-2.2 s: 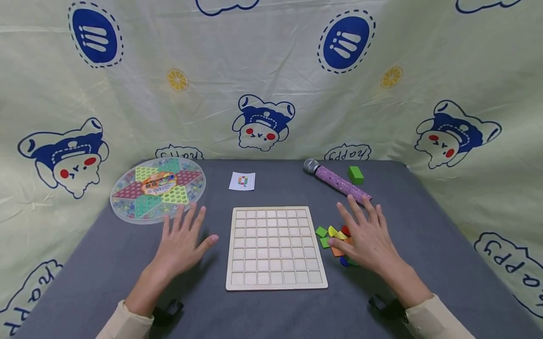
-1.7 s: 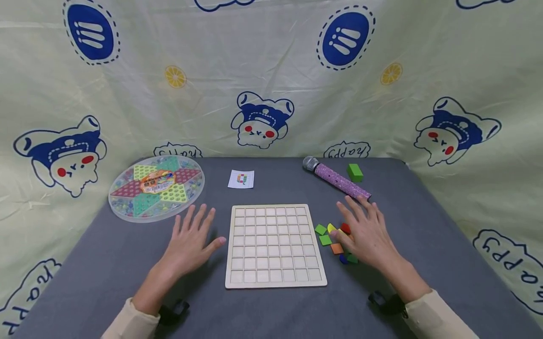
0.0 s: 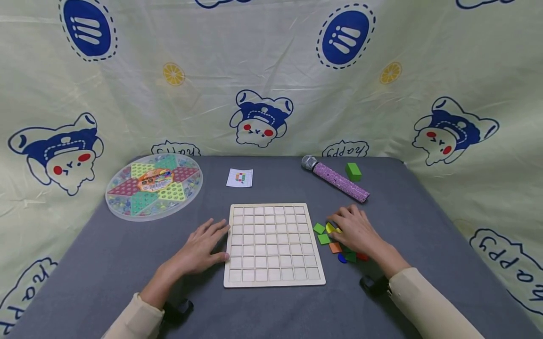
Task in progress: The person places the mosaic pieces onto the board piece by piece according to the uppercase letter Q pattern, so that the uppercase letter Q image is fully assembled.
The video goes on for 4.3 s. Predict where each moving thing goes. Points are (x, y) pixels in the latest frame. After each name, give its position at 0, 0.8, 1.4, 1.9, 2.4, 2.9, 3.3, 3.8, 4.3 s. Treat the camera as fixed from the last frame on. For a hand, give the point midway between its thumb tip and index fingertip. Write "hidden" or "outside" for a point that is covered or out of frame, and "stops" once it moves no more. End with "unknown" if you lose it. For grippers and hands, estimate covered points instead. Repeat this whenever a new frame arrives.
yellow quarter-circle mosaic tile: (330, 228) (329, 229) (330, 230) (321, 229) (292, 225) (269, 222) (263, 219) stops
right hand: (337, 226) (338, 228) (340, 229) (332, 228) (304, 225) (282, 220) (276, 217) stops

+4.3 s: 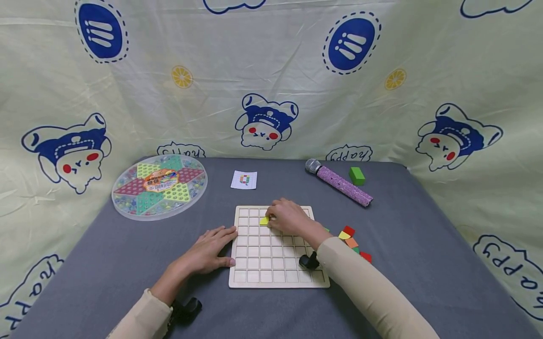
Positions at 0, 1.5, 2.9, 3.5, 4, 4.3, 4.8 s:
right hand: (276, 221) (329, 234) (340, 244) (341, 245) (362, 248) (371, 256) (371, 254)

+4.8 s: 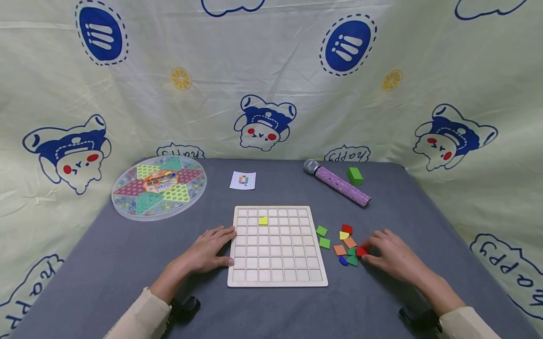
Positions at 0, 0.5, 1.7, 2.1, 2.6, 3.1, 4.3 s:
red square mosaic tile: (361, 251) (324, 236) (276, 220) stops
right hand: (368, 253) (333, 237) (286, 220) (284, 220) (283, 221) (296, 220) (352, 236)

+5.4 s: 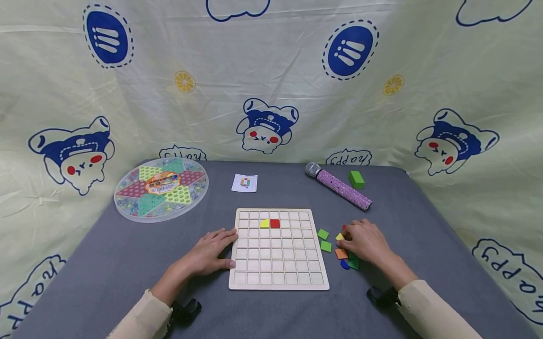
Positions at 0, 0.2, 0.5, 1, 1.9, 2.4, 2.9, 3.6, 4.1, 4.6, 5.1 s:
yellow quarter-circle mosaic tile: (340, 237) (340, 237) (338, 237) (323, 231) (288, 222) stops
right hand: (349, 238) (348, 239) (348, 238) (333, 232) (298, 223) (296, 223) (294, 224) (303, 220) (330, 222) (351, 234) (352, 249)

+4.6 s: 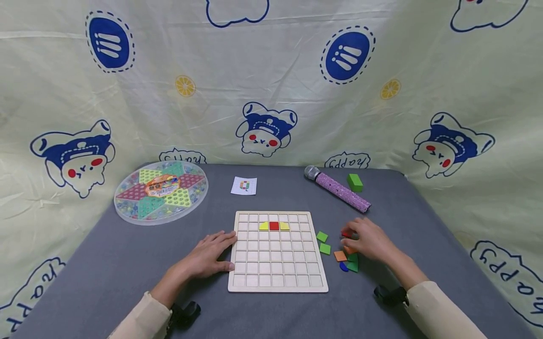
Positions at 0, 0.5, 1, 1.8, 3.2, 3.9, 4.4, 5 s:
light green square mosaic tile: (325, 249) (325, 249) (325, 249) (325, 249) (292, 234) (285, 234) stops
right hand: (350, 236) (350, 251) (340, 251) (338, 249) (305, 233) (298, 233) (298, 233) (315, 221)

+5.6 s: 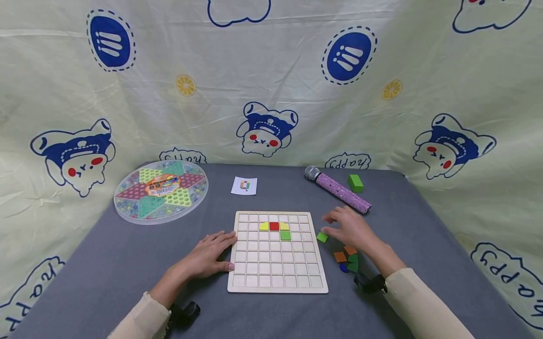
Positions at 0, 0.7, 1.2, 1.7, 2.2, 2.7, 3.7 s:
light green square mosaic tile: (322, 237) (322, 237) (322, 237) (323, 234) (310, 235) (294, 242) (286, 245)
right hand: (331, 225) (331, 236) (332, 238) (333, 234) (320, 236) (304, 241) (298, 244)

